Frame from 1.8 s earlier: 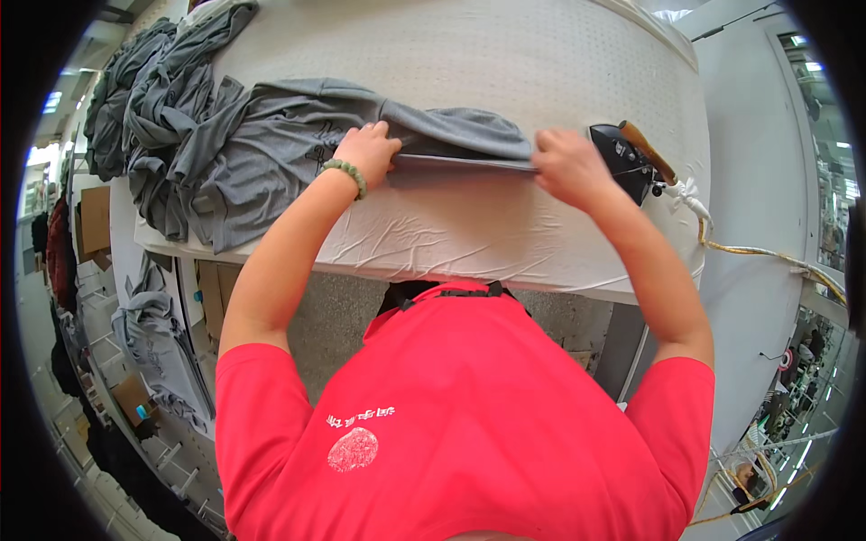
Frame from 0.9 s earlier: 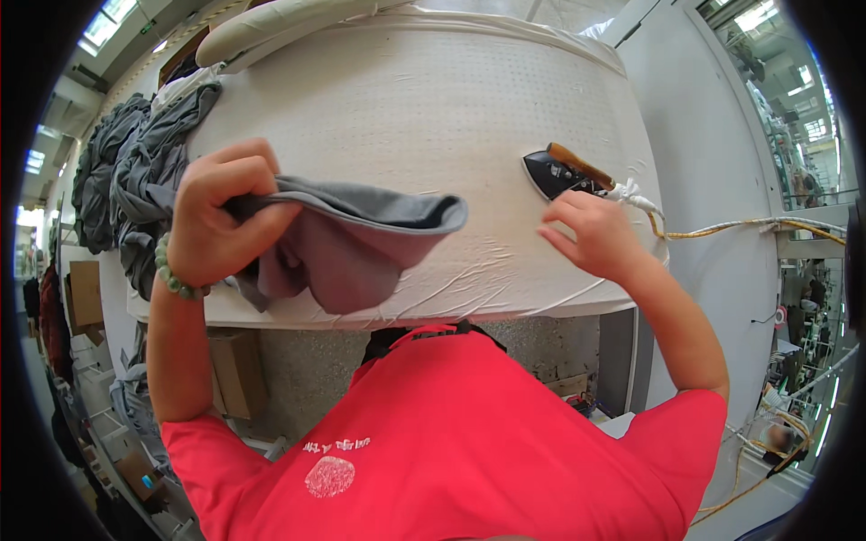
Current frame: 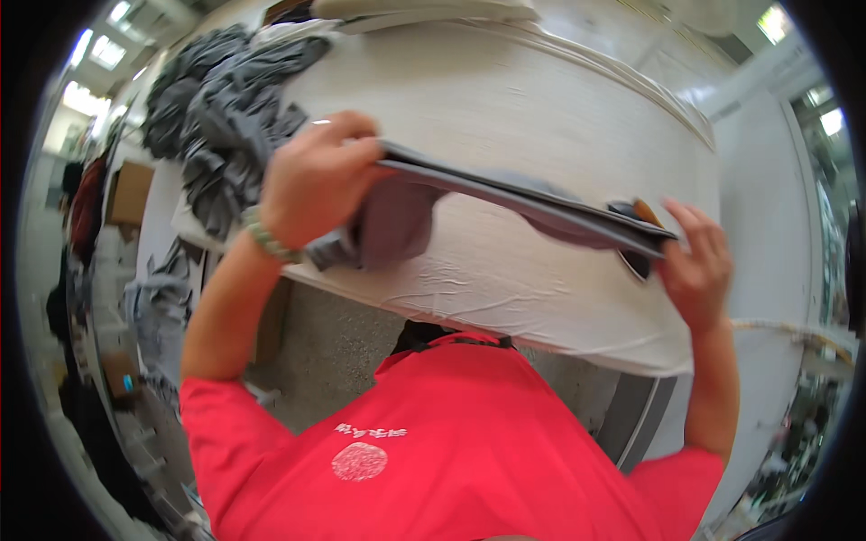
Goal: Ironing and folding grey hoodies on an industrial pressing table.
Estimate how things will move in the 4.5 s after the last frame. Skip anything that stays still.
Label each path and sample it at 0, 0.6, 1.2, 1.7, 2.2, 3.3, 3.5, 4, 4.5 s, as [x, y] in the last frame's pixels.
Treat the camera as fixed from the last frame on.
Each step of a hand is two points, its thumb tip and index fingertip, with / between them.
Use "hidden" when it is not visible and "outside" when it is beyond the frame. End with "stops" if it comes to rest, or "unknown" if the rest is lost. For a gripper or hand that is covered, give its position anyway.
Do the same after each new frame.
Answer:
grey hoodie with black lettering: [413, 203] [499, 195] [360, 116] [375, 91] [400, 193] [413, 209] [417, 206] [409, 213] [411, 216]
black steam iron with wooden handle: [636, 233] [636, 233] [636, 233] [636, 233] [636, 233] [636, 233] [636, 233] [633, 231] [618, 274]
left hand: [391, 171]/[380, 165] [426, 109]/[427, 85] [303, 118]/[299, 104] [358, 102]/[352, 92] [415, 256]/[413, 247] [511, 271]/[531, 244] [502, 291]/[523, 258] [550, 286]/[563, 248] [533, 291]/[539, 254]
right hand: [681, 249]/[684, 248] [776, 200]/[780, 185] [578, 105]/[579, 98] [599, 89]/[591, 79] [586, 219]/[582, 213] [565, 249]/[574, 245] [543, 254]/[551, 233] [629, 228]/[640, 205] [628, 273]/[634, 261]

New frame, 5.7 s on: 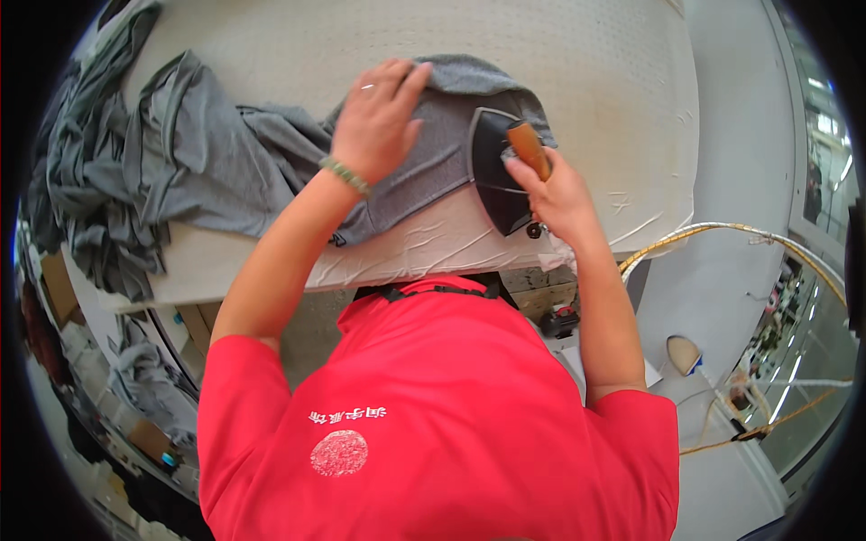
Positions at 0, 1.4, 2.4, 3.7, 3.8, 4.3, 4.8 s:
grey hoodie with black lettering: [291, 156] [280, 147] [229, 163] [302, 215] [329, 233] [369, 231] [230, 145]
black steam iron with wooden handle: [511, 168] [550, 140] [334, 201] [625, 134] stops
left hand: [416, 111]/[428, 69] [378, 120]/[373, 108] [301, 247]/[302, 232] unknown
right hand: [508, 165]/[526, 161] [557, 131]/[571, 135] [356, 184]/[356, 152] [559, 55]/[580, 13] [553, 66]/[559, 33] [635, 73]/[631, 67] [619, 163]/[626, 141]

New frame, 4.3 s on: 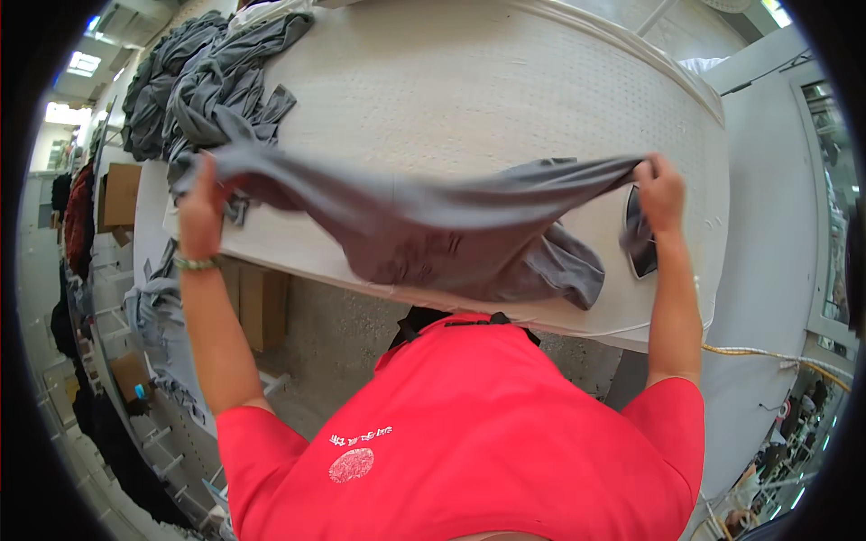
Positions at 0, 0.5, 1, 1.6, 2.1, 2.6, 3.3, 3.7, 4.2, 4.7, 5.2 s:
grey hoodie with black lettering: [426, 230] [348, 146] [381, 158] [384, 149] [359, 126] [381, 149] [386, 151] [389, 163] [386, 163] [383, 159] [382, 143]
left hand: [183, 172]/[199, 158] [232, 210]/[247, 195] [339, 185]/[342, 196] [317, 186]/[324, 183] [266, 170]/[277, 165] [352, 211]/[353, 219] [331, 203]/[334, 202] [353, 215]/[350, 220] [362, 225]/[353, 224] [489, 239]/[498, 211] [449, 214]/[455, 188]
right hand: [650, 163]/[650, 160] [627, 234]/[635, 217] [575, 270]/[582, 273] [501, 176]/[521, 177] [611, 112]/[620, 110] [600, 254]/[606, 260] [613, 248]/[613, 239] [587, 279]/[590, 265] [593, 280]/[589, 261] [612, 286]/[613, 260] [602, 274]/[615, 255]

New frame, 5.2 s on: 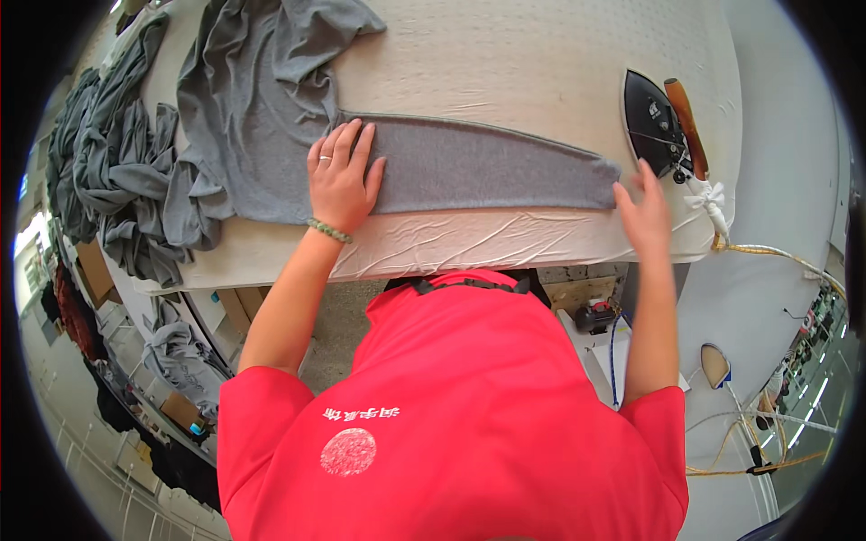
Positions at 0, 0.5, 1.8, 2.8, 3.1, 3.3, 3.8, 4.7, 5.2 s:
grey hoodie with black lettering: [277, 115] [291, 126] [331, 117] [343, 159] [344, 170] [341, 171] [343, 167] [280, 153] [273, 157]
black steam iron with wooden handle: [660, 126] [660, 126] [660, 126] [657, 153] [653, 194] [645, 191] [634, 174] [391, 129] [341, 176]
left hand: [394, 162]/[390, 129] [469, 174]/[475, 140] [573, 195]/[590, 171] [601, 198]/[609, 155] [600, 198]/[607, 153] [603, 198]/[608, 152] [574, 177]/[573, 148] [355, 189]/[336, 169] [302, 214]/[308, 235]
right hand: [608, 190]/[621, 163] [497, 194]/[504, 154] [595, 182]/[597, 160] [665, 146]/[670, 133] [669, 187]/[668, 158] [660, 196]/[655, 162] [635, 166]/[638, 149] [417, 116]/[424, 92] [390, 177]/[377, 150]

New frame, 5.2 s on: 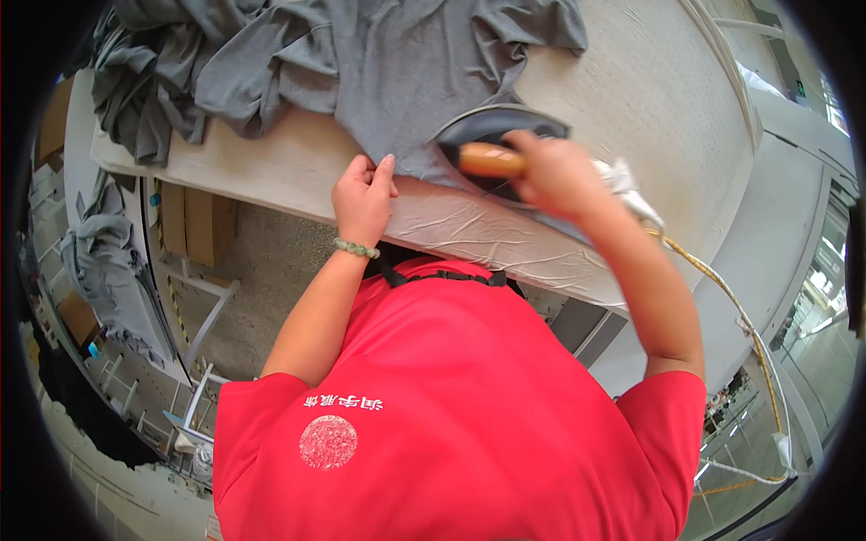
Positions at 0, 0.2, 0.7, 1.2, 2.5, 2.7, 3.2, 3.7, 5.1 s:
grey hoodie with black lettering: [399, 81] [409, 76] [414, 59] [613, 205] [472, 34] [480, 31] [452, 41] [442, 39] [440, 76]
black steam iron with wooden handle: [498, 153] [486, 155] [674, 236] [694, 239] stops
left hand: [389, 157]/[380, 182] [379, 159]/[372, 183] [313, 23]/[336, 24] [372, 322]/[432, 225] [254, 69]/[281, 60] [315, 99]/[336, 83] [254, 97]/[263, 94] [366, 66]/[375, 69] [372, 128]/[365, 131]
right hand: [518, 175]/[514, 144] [504, 172]/[514, 148] [681, 232]/[684, 237] [712, 201]/[687, 178] [654, 229]/[646, 227] [629, 234]/[638, 230] [630, 257]/[626, 263] [636, 244]/[629, 239] [636, 243]/[630, 230]

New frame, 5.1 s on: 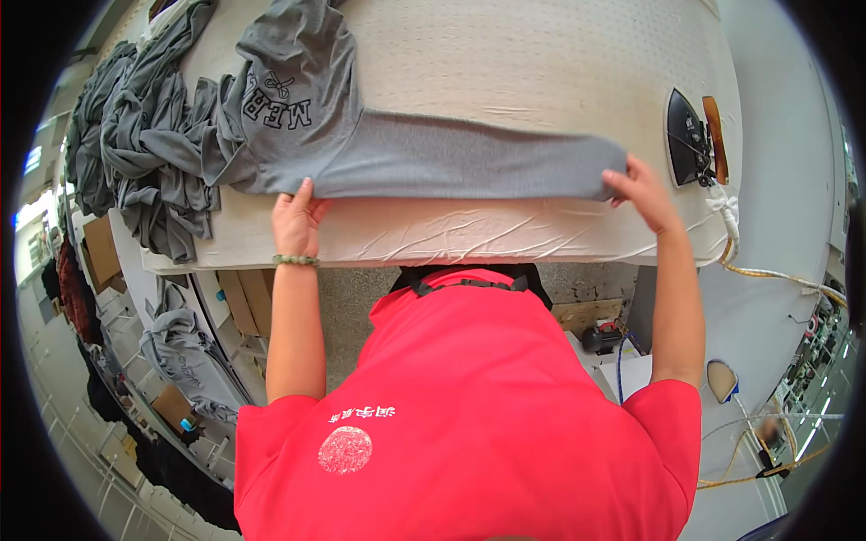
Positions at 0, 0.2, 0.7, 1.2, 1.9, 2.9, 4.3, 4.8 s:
grey hoodie with black lettering: [318, 122] [320, 126] [301, 121] [302, 107] [325, 127] [367, 122] [375, 132] [371, 153]
black steam iron with wooden handle: [694, 138] [694, 138] [694, 138] [694, 138] [694, 138] [694, 138] [694, 138] [663, 168]
left hand: [310, 181]/[310, 184] [319, 194]/[316, 199] [382, 116]/[392, 107] [379, 128]/[379, 122] [507, 171]/[512, 141] [555, 181]/[563, 158] [603, 194]/[608, 155] [603, 200]/[610, 155]
right hand: [611, 171]/[605, 162] [623, 175]/[616, 162] [532, 203]/[534, 166] [423, 198]/[424, 153] [610, 183]/[622, 170] [601, 195]/[593, 174] [648, 174]/[649, 159] [668, 162]/[670, 146]

